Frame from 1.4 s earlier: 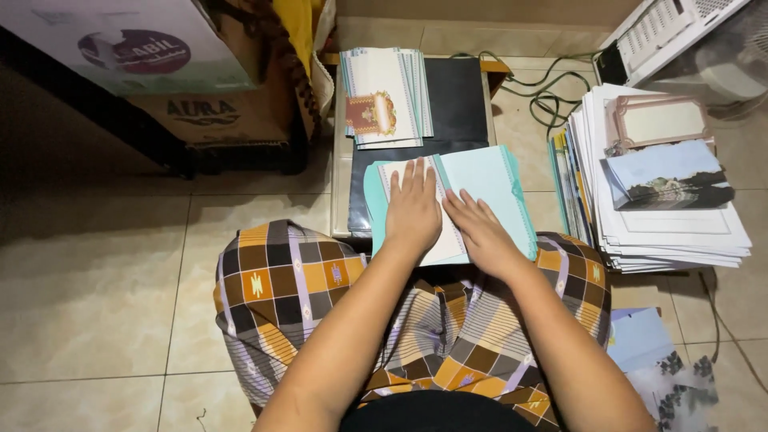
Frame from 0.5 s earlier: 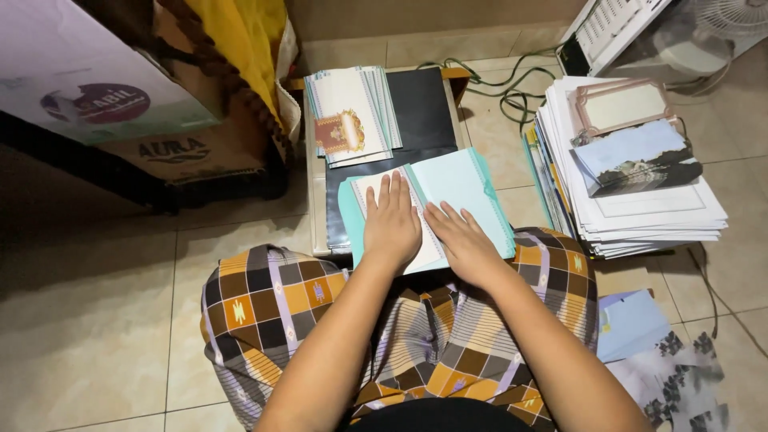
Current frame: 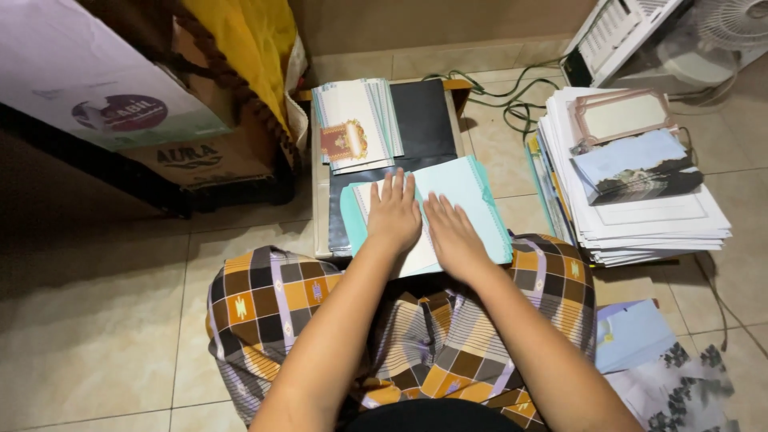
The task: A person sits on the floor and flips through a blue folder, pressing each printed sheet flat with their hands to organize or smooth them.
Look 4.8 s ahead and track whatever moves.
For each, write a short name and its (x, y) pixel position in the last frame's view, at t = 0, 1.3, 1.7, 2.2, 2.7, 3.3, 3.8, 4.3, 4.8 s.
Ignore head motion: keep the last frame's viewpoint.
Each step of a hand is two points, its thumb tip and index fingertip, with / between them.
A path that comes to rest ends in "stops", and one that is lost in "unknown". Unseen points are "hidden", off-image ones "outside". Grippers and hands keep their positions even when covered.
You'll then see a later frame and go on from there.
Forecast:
cream and teal invitation card with gold ornament: (401, 226) (398, 225) (411, 221) (402, 218) (389, 228) (397, 176) (353, 122) stops
left hand: (414, 202)/(408, 179) (413, 220)/(401, 189) (417, 220)/(406, 189) (421, 217)/(416, 189) (437, 275)/(427, 244) (359, 204)/(367, 166) (335, 136)/(340, 123) (404, 185)/(426, 169) (418, 237)/(432, 220)
right hand: (433, 226)/(425, 202) (440, 229)/(419, 205) (425, 200)/(409, 180) (444, 234)/(429, 210) (455, 216)/(447, 201) (444, 225)/(439, 208) (447, 224)/(442, 207) unknown

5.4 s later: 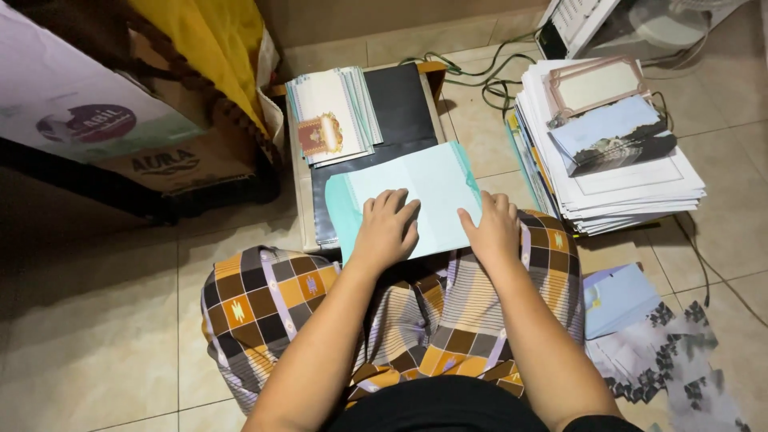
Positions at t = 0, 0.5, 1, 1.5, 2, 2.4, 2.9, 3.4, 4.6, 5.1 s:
teal and cream foldable invitation sheet: (408, 206) (416, 205) (394, 208) (393, 212) (387, 217) (386, 214) (390, 217) stops
left hand: (412, 226)/(422, 206) (420, 226)/(422, 209) (369, 191)/(369, 188) (365, 189)/(364, 180) (397, 203)/(387, 181) (404, 207)/(401, 180) (396, 200)/(397, 173) (400, 195)/(395, 170) stops
right hand: (461, 219)/(477, 201) (454, 219)/(460, 203) (423, 227)/(418, 202) (433, 227)/(419, 202) (430, 229)/(415, 206) (431, 231)/(413, 207) (423, 208)/(405, 182) (422, 204)/(405, 182) (419, 205)/(403, 180) (422, 223)/(411, 197)

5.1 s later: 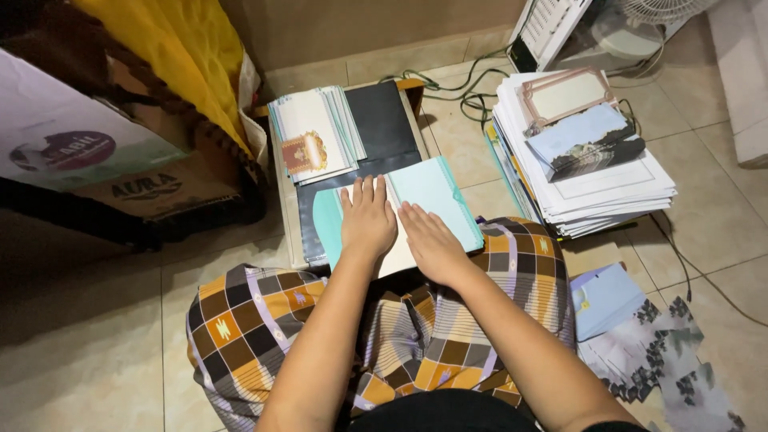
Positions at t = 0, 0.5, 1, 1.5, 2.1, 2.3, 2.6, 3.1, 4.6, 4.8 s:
left hand: (386, 203)/(380, 179) (385, 202)/(379, 178) (384, 200)/(380, 176) (389, 201)/(388, 179) (390, 209)/(391, 184) (387, 212)/(387, 185) (389, 212)/(382, 185) (384, 213)/(377, 185) (376, 210)/(376, 175) (390, 209)/(395, 173)
right hand: (411, 233)/(399, 207) (405, 225)/(395, 200) (401, 200)/(386, 177) (407, 212)/(395, 189) (412, 212)/(397, 190) (406, 203)/(393, 181) (426, 242)/(406, 218) (412, 222)/(394, 200) (414, 236)/(417, 228) (409, 234)/(408, 235)

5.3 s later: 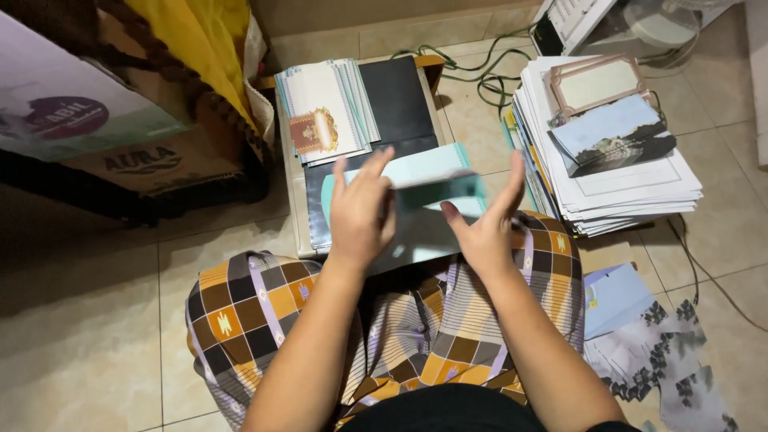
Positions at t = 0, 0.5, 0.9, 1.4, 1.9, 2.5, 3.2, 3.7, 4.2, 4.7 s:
teal and cream foldable invitation sheet: (432, 192) (413, 175) (398, 201) (398, 206) (383, 226) (366, 222) (368, 219) (362, 219) (367, 223) (368, 223)
left hand: (392, 190)/(397, 173) (365, 185)/(333, 144) (403, 198)/(391, 173) (407, 198)/(394, 167) (389, 196)/(389, 170) (376, 198)/(375, 176) (378, 205)/(373, 184) (376, 199)/(370, 172) stops
right hand: (447, 201)/(503, 163) (423, 226)/(442, 189) (417, 235)/(429, 215) (437, 216)/(445, 216) (434, 239)/(421, 217) (405, 241)/(397, 226) (396, 201)/(377, 175) (407, 223)/(391, 197) (422, 242)/(393, 216) (401, 201)/(372, 174)

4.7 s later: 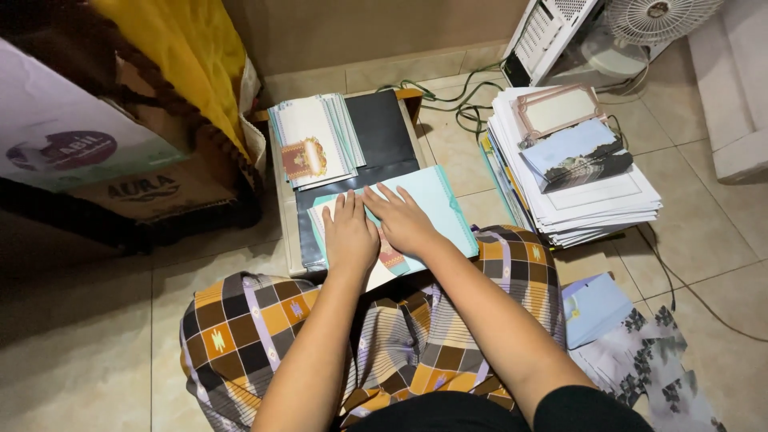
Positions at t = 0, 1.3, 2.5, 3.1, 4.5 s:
left hand: (366, 219)/(359, 198) (367, 220)/(362, 198) (381, 224)/(379, 199) (373, 221)/(370, 196) (363, 215)/(353, 198)
right hand: (389, 218)/(361, 195) (389, 223)/(373, 200) (396, 237)/(385, 216) (397, 238)/(384, 215) (404, 248)/(377, 224)

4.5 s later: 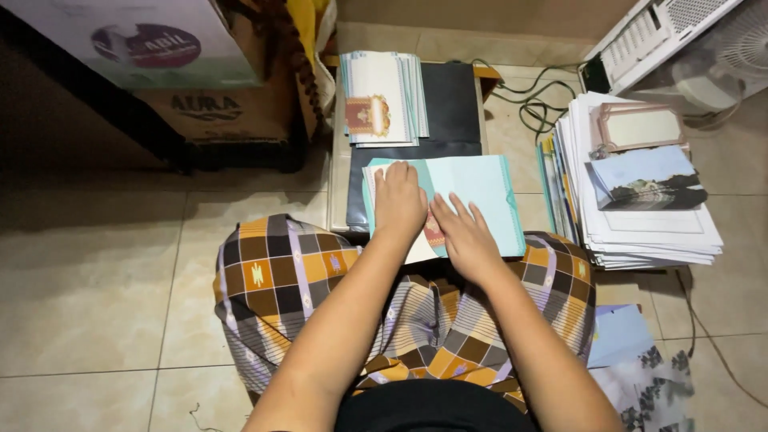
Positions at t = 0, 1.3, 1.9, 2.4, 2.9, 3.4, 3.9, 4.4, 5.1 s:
teal and cream foldable invitation sheet: (403, 212) (406, 214) (404, 210) (410, 215) (409, 209) (431, 207) (426, 205) (406, 212) (408, 210)
left hand: (418, 189)/(413, 170) (431, 196)/(429, 172) (421, 201)/(417, 179) (414, 201)/(420, 179) (407, 193)/(420, 186) (450, 204)/(457, 195) (441, 200)/(443, 206) (425, 203)/(425, 180) (424, 197)/(413, 169)
right hand: (453, 232)/(432, 202) (448, 241)/(441, 215) (444, 216)/(427, 190) (440, 201)/(421, 174) (427, 243)/(438, 209) (466, 236)/(460, 210) (460, 226)/(450, 202) (443, 238)/(432, 213) (445, 227)/(433, 202)

